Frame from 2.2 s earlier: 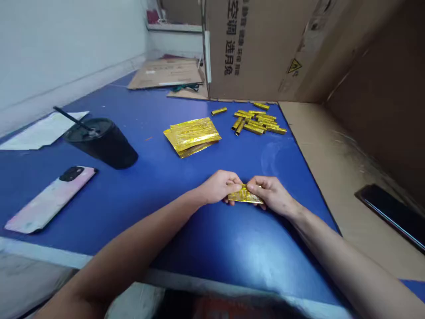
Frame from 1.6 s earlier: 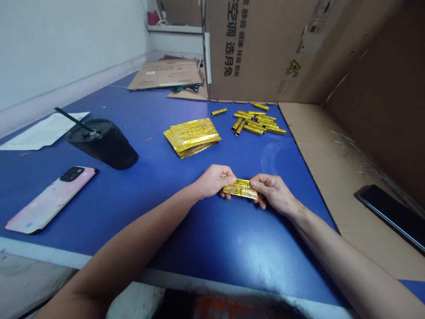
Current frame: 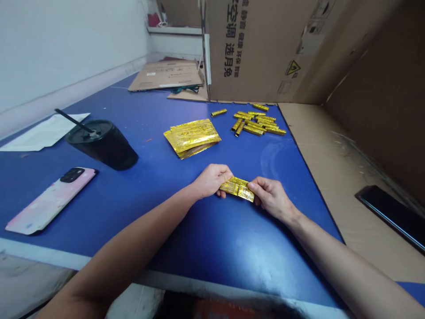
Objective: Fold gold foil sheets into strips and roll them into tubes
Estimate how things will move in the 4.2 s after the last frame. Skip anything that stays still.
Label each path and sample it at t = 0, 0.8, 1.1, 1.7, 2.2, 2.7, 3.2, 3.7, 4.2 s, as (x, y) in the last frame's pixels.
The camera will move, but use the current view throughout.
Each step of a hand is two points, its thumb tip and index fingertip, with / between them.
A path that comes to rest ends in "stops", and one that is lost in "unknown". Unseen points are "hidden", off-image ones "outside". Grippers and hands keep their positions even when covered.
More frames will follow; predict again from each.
folded gold foil sheet: (237, 188) (240, 193) (244, 200) (239, 191) (238, 195) (237, 191) (236, 185) (241, 191) (244, 191)
left hand: (233, 175)/(232, 181) (239, 184)/(237, 186) (243, 188)/(240, 193) (239, 179)/(234, 183) (239, 182)/(235, 188) (235, 178)/(233, 184) (233, 173)/(231, 179) (234, 182)/(231, 181) (240, 194)/(242, 188)
right hand: (248, 184)/(252, 196) (245, 186)/(243, 189) (242, 189)/(247, 200) (244, 187)/(243, 195) (245, 187)/(244, 196) (245, 189)/(248, 198) (246, 183)/(244, 186) (251, 184)/(251, 191) (250, 186)/(251, 192)

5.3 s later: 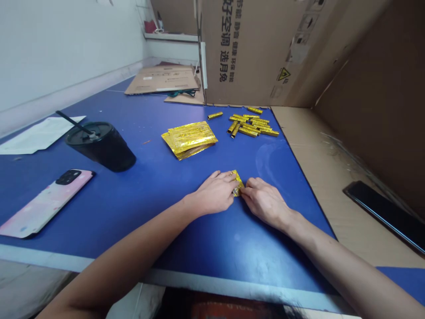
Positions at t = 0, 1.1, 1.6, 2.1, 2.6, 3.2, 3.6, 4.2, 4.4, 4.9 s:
folded gold foil sheet: (237, 183) (240, 188) (238, 185) (238, 186) (237, 183) (239, 182) (243, 184) (242, 187) (243, 188) (238, 194)
left hand: (233, 193)/(240, 184) (243, 204)/(243, 190) (246, 212)/(245, 200) (249, 218)/(244, 203) (232, 203)/(230, 199) (235, 206)/(236, 188) (236, 200)/(235, 182) (234, 190)/(239, 184) (239, 193)/(241, 190) (233, 190)/(243, 192)
right hand: (244, 194)/(243, 198) (249, 196)/(240, 186) (251, 194)/(241, 186) (253, 192)/(241, 185) (253, 194)/(244, 189) (244, 205)/(237, 195) (242, 211)/(238, 202) (229, 231)/(229, 215) (230, 231)/(227, 219) (255, 195)/(245, 192)

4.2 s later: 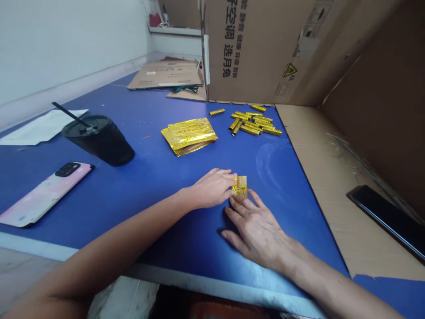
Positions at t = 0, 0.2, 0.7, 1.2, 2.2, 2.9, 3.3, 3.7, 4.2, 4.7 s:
folded gold foil sheet: (240, 187) (241, 188) (236, 193) (238, 192) (236, 194) (235, 194) (235, 196) (237, 195) (238, 197) (233, 197)
left hand: (232, 189)/(238, 183) (237, 193)/(239, 190) (231, 190)/(241, 192) (233, 201)/(236, 200) (228, 198)/(235, 191) (224, 195)/(231, 192) (229, 210)/(231, 202) (232, 218)/(234, 199) (232, 245)/(235, 209) (232, 248)/(236, 207)
right hand: (224, 232)/(225, 215) (225, 232)/(223, 220) (253, 196)/(243, 192) (246, 195)/(242, 198) (247, 192)/(244, 194) (247, 191)/(244, 189) (247, 191)/(243, 189) (248, 191)/(245, 191) (249, 191)/(245, 189) (241, 220)/(234, 199)

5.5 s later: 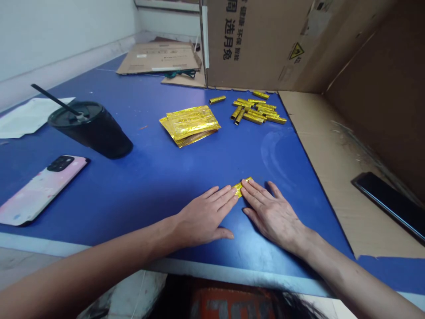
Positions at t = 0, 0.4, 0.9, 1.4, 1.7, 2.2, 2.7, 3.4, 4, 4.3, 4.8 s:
left hand: (236, 239)/(239, 198) (235, 239)/(238, 199) (236, 238)/(238, 198) (245, 243)/(242, 201) (253, 241)/(246, 202) (248, 240)/(244, 204) (248, 239)/(242, 207) (248, 240)/(245, 201) (247, 237)/(244, 203) (244, 233)/(243, 200) (227, 222)/(236, 197)
right hand: (248, 207)/(240, 189) (249, 210)/(247, 187) (249, 211)/(248, 186) (255, 195)/(252, 180) (254, 194)/(253, 178) (250, 195)/(241, 179) (255, 177)/(254, 179) (256, 178)/(255, 181) (243, 207)/(238, 184) (250, 208)/(247, 178) (251, 213)/(251, 185)

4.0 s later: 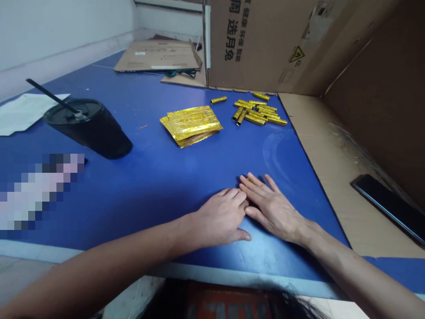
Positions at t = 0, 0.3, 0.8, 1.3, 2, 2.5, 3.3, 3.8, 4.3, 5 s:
left hand: (251, 239)/(247, 205) (247, 236)/(246, 202) (230, 225)/(239, 199) (241, 224)/(245, 196) (241, 228)/(246, 198) (240, 233)/(242, 197) (239, 233)/(241, 198) (235, 215)/(243, 198) (236, 217)/(242, 197) (237, 218)/(242, 198)
right hand: (247, 209)/(240, 186) (253, 210)/(249, 180) (254, 215)/(253, 187) unknown

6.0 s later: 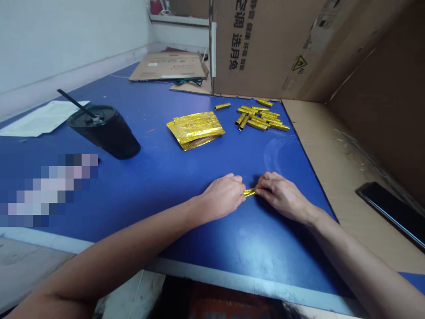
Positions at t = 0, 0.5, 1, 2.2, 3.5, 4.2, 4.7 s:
folded gold foil sheet: (249, 192) (248, 195) (249, 190) (242, 183) stops
left hand: (244, 197)/(238, 199) (242, 195)/(239, 189) (240, 189)/(238, 190) (241, 165)/(238, 177) (251, 191)/(246, 191) (241, 173)/(232, 179) (247, 176)/(238, 182)
right hand: (257, 189)/(255, 195) (259, 189)/(257, 193) (254, 195)/(264, 205) (252, 192)/(252, 208) (249, 195)/(254, 209) stops

